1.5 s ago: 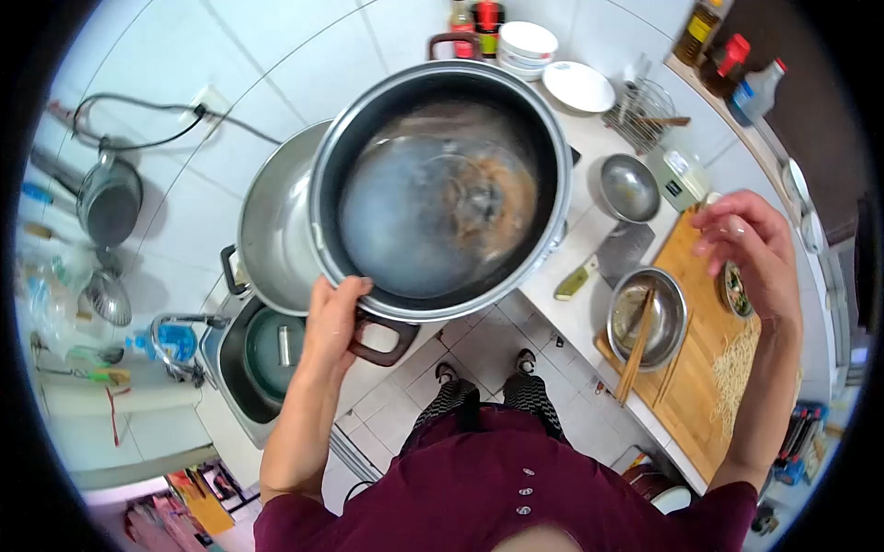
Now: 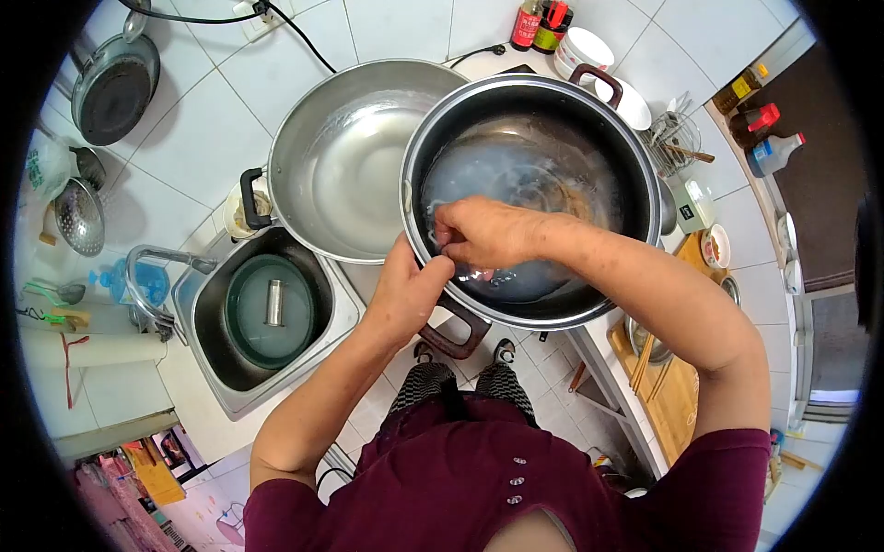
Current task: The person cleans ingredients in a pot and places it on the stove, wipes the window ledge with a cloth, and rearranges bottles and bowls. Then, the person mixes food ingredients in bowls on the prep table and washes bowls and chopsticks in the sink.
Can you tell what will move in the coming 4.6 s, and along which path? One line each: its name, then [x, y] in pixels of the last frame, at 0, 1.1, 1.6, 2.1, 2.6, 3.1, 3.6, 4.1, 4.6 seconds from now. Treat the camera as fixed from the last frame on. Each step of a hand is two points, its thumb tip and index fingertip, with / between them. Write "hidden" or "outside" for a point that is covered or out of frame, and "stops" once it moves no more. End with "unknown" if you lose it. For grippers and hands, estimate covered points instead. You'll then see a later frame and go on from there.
dark pot with brown handles: [530, 201] [554, 213] [578, 228] [591, 238] [620, 241] [610, 222] [594, 207] [562, 198] [509, 160]
small white noodle scrap: hidden hidden hidden [562, 337] [600, 323] [769, 322] [748, 303] [703, 268] hidden
left hand: [451, 259]/[461, 233] [469, 258]/[470, 229] [492, 265]/[490, 235] [503, 271]/[504, 251] [543, 270]/[539, 253] [541, 258]/[534, 244] [529, 252]/[518, 237] [481, 258]/[474, 245] [429, 233]/[419, 230]
right hand: [455, 249]/[456, 248] [511, 275]/[504, 270] [564, 311]/[556, 302] [577, 342]/[575, 338] [612, 334]/[609, 332] [769, 330]/[767, 328] [784, 314]/[781, 304] [714, 258]/[705, 241] [781, 321]/[777, 317]

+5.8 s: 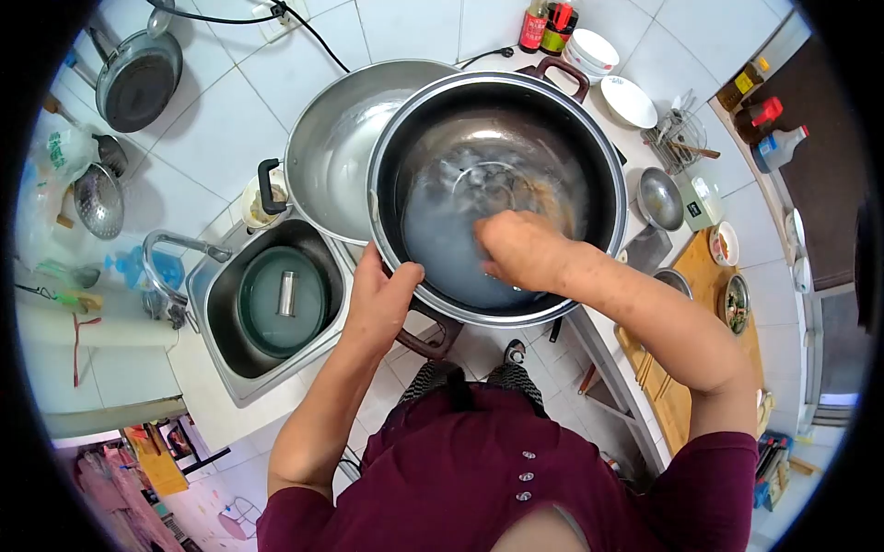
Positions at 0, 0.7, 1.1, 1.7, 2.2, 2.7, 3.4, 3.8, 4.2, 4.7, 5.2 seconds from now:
dark pot with brown handles: [497, 197] [526, 209] [578, 224] [650, 220] [624, 166] [428, 106] [221, 356] [237, 442] [233, 389] [213, 335] [196, 343]
small white noodle scrap: hidden hidden [569, 334] [727, 304] hidden hidden hidden hidden hidden hidden hidden
left hand: [419, 264]/[416, 237] [442, 260]/[437, 232] [496, 264]/[490, 237] [593, 254]/[586, 228] [575, 215]/[555, 187] [356, 198]/[341, 185] [222, 456]/[217, 447] [266, 509]/[266, 511] [236, 438]/[240, 438] [192, 359]/[172, 361] [178, 365]/[149, 354]
right hand: [491, 261]/[496, 245] [527, 306]/[527, 306] [590, 328]/[582, 328] [732, 306]/[729, 300] [742, 353]/[744, 354] [743, 328]/[742, 341] [624, 214]/[610, 217] [571, 186]/[559, 196] [627, 199]/[615, 204] [656, 236]/[644, 241] [638, 223]/[627, 228]

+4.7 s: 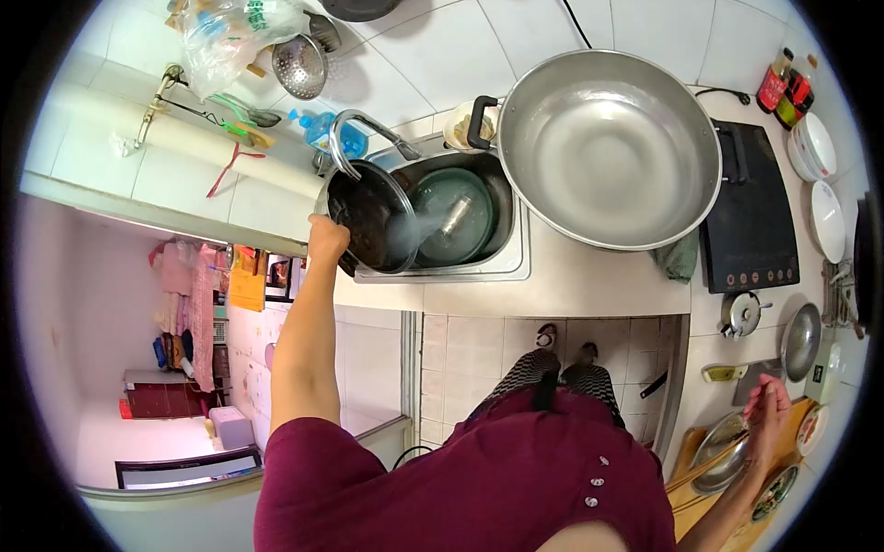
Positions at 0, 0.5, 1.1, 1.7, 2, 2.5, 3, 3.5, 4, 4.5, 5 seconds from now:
dark pot with brown handles: [367, 217] [348, 217] [309, 256] [310, 272] [315, 229] [696, 167] [829, 202] [789, 194] [775, 183] [768, 173] [768, 173]
left hand: [337, 227]/[317, 219] [321, 226]/[298, 205] [299, 297]/[305, 297] [299, 315]/[300, 310] [288, 284]/[296, 273] [554, 186]/[562, 142] [666, 202]/[674, 199] [491, 231]/[507, 228] [471, 131]/[487, 132] outside outside
right hand: [773, 379]/[763, 375] [769, 355]/[759, 351] [676, 327]/[664, 328] [485, 311]/[486, 310] [419, 312]/[446, 268] [697, 342]/[730, 288] [823, 285]/[811, 270] [791, 252]/[777, 245] [783, 233]/[766, 236] [752, 320]/[740, 312] [723, 376]/[718, 367]

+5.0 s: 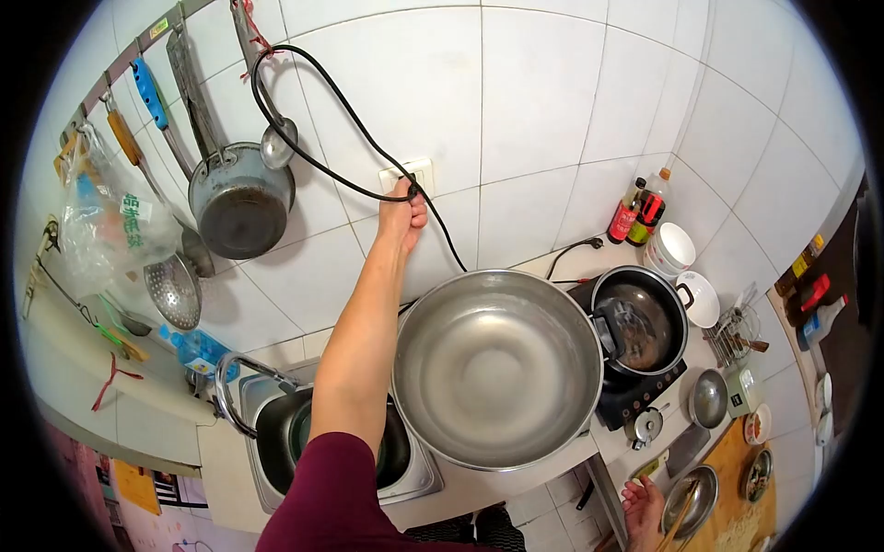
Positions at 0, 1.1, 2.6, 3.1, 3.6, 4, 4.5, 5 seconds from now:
black power plug with cord: [412, 189] [339, 240] stops
left hand: [410, 174]/[410, 188] [273, 479]/[283, 477] [289, 456]/[296, 454] [326, 438]/[319, 432] [341, 450]/[345, 452] [353, 477]/[354, 469] [350, 478]/[352, 473] [345, 479]/[345, 475]
right hand: [652, 478]/[644, 474] [477, 493]/[466, 491] [331, 450]/[331, 435] [356, 446]/[361, 437] [355, 440]/[357, 442] [330, 444]/[330, 438] [432, 469]/[429, 464] [555, 425]/[564, 405]

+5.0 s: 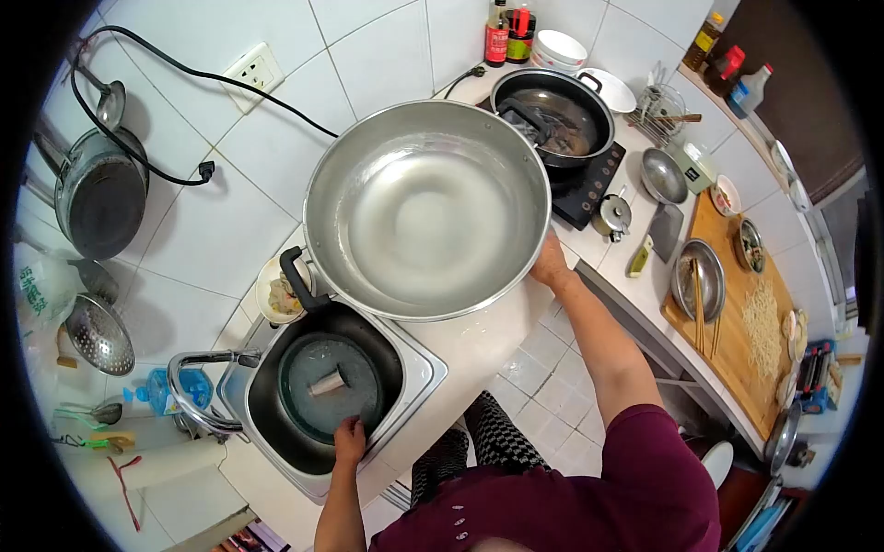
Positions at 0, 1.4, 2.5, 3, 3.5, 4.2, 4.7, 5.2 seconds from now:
green cleaning cloth: hidden [568, 380] [662, 262] [679, 199] [709, 132] [771, 141] [752, 134] [729, 115]
steel mixing bowl with chopsticks: [699, 280] [699, 280] [704, 287] [724, 284] stops
clear plastic bottle with red cap and blue label: [747, 92] [747, 92] [747, 92] [747, 92] [747, 92] [747, 92] [751, 92] [772, 85]
left hand: [357, 419]/[356, 416] [560, 345]/[574, 345] [675, 222]/[678, 242] [688, 157]/[692, 176] [713, 105]/[713, 112] [761, 87]/[754, 75] [765, 82]/[758, 79] [785, 70]/[779, 73]
right hand: [520, 245]/[518, 221] [613, 364]/[585, 365] [727, 306]/[721, 317] [757, 271]/[756, 278] [730, 125]/[715, 117] [774, 140]/[777, 141] [748, 123]/[747, 126] [732, 110]/[731, 112]

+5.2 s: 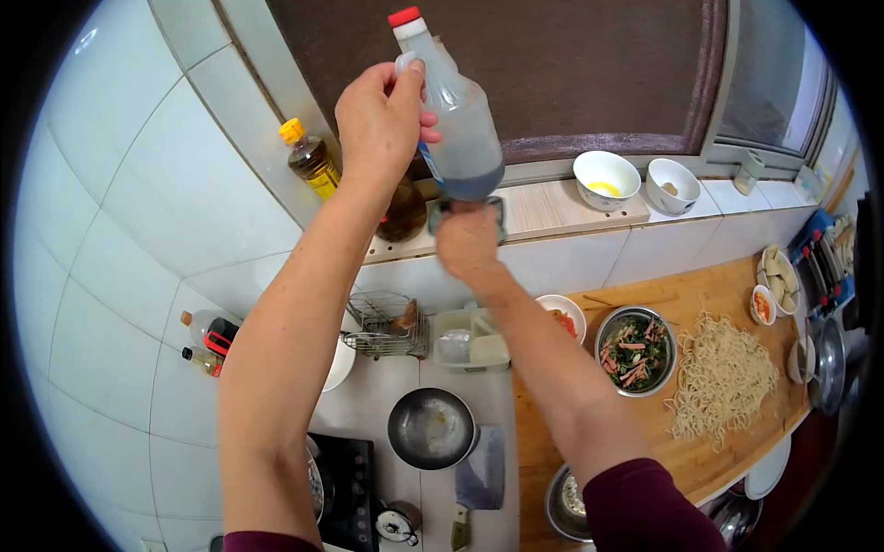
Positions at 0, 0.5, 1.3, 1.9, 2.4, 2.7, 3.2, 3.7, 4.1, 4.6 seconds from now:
green cleaning cloth: [467, 217] [465, 224] [455, 214] [397, 235] [380, 252] [428, 237] [480, 240] [522, 232] [521, 179] [502, 189]
clear plastic bottle with red cap and blue label: [453, 113] [505, 150] [520, 148] [520, 148] [520, 148] [520, 148] [520, 148] [501, 147] [444, 161] [444, 161]
glass oil jug with red lid and handle: [395, 204] [395, 204] [377, 189] [308, 175] [329, 189] [349, 186] [382, 189] stops
left hand: [419, 59]/[423, 80] [503, 113]/[501, 129] [368, 175]/[365, 187] [263, 147]/[266, 174] [289, 162]/[295, 182] [317, 163]/[323, 181] [363, 169]/[366, 189] [350, 190]/[325, 178] [450, 172]/[448, 151] [589, 172]/[581, 182]
right hand: [451, 226]/[457, 223] [418, 234]/[429, 203] [442, 227]/[443, 224] [367, 247]/[373, 240] [356, 268]/[352, 269] [429, 251]/[426, 259] [495, 246]/[488, 246] [533, 225]/[529, 188] [526, 187]/[529, 158] [492, 207]/[494, 197]

